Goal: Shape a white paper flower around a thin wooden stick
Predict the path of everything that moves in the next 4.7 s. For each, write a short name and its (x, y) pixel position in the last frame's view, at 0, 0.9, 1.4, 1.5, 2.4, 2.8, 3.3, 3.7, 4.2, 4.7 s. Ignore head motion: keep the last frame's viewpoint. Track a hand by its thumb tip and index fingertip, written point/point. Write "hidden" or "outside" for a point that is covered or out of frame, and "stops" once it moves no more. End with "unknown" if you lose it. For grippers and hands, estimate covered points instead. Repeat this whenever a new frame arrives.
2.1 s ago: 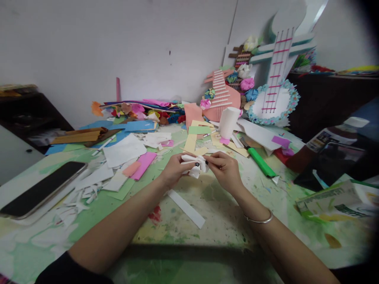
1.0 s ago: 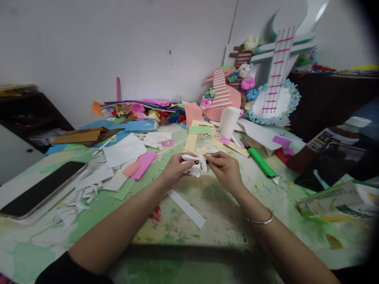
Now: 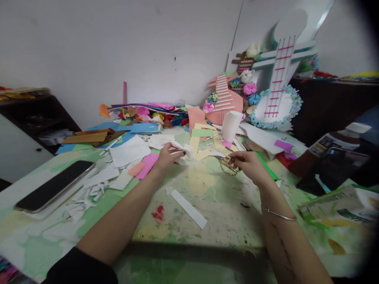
white paper flower: (185, 152) (199, 177) (199, 176) (199, 176) (199, 177) (199, 177) (200, 178) (199, 178) (199, 179) (202, 183)
thin wooden stick: (225, 158) (209, 157) (209, 157) (208, 156) (207, 154) (205, 153) (204, 156) (205, 154) stops
left hand: (186, 153)/(181, 148) (203, 175)/(203, 175) (202, 172)/(201, 167) (202, 170)/(199, 167) (202, 168)/(200, 167) (201, 168)/(198, 168) (201, 170)/(198, 171) (202, 168)/(197, 169) (202, 169)/(203, 169) (203, 175)/(202, 172)
right hand: (232, 161)/(226, 159) (205, 171)/(207, 170) (204, 171)/(206, 169) (204, 171)/(205, 169) (205, 171)/(205, 171) (205, 172)/(204, 170) stops

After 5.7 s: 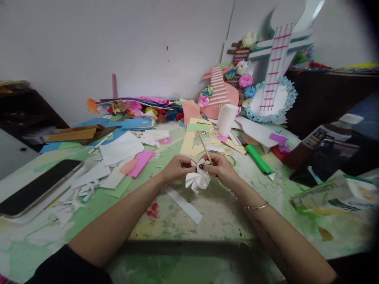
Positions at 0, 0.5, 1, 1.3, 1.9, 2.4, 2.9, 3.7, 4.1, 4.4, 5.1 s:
white paper flower: (198, 177) (196, 175) (194, 172) (194, 169) (195, 172) (195, 172) (195, 172) (195, 172) (195, 172) (194, 171) (192, 174)
thin wooden stick: (204, 147) (203, 149) (204, 149) (208, 147) (206, 147) (194, 151) (195, 157) stops
left hand: (200, 170)/(199, 170) (202, 168)/(201, 169) (198, 175)/(198, 170) (199, 173)/(199, 171) (200, 164)/(196, 157) (198, 165)/(195, 161) (198, 166)/(196, 158) (194, 156)/(195, 159) (196, 159)/(196, 159) stops
right hand: (200, 167)/(201, 165) (199, 170)/(199, 167) (199, 171)/(200, 169) (201, 169)/(201, 166) (198, 166)/(200, 165) (199, 160)/(199, 166) (213, 156)/(203, 155) (209, 157)/(201, 156) (211, 155)/(202, 155) (210, 156)/(202, 156) (205, 163)/(192, 161)

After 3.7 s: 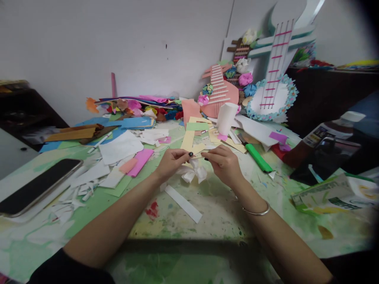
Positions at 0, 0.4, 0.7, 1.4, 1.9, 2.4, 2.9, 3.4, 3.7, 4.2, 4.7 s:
left hand: (193, 155)/(194, 158) (196, 158)/(195, 157) (195, 160)/(195, 158) (193, 159)/(195, 159) (196, 159)/(196, 158) (198, 165)/(195, 161) (197, 163)/(197, 161) (198, 163)/(195, 161) (196, 163)/(195, 162) (197, 164)/(195, 155) (194, 167)/(194, 158)
right hand: (209, 155)/(200, 155) (211, 154)/(202, 154) (209, 155)/(202, 155) (205, 162)/(191, 160) (207, 159)/(196, 157) (200, 163)/(195, 161) (202, 161)/(197, 161) (201, 162)/(197, 161) (202, 162)/(196, 161) (202, 161)/(194, 160) (203, 160)/(197, 156)

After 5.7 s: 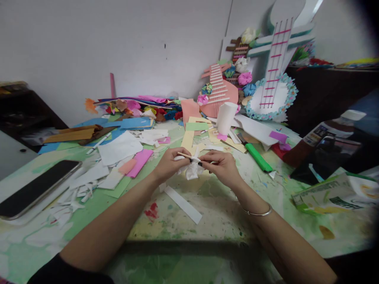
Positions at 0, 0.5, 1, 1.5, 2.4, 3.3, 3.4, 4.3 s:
left hand: (192, 160)/(191, 160) (194, 158)/(192, 161) (194, 159)/(192, 160) (194, 160)/(192, 161) (189, 163)/(193, 154) stops

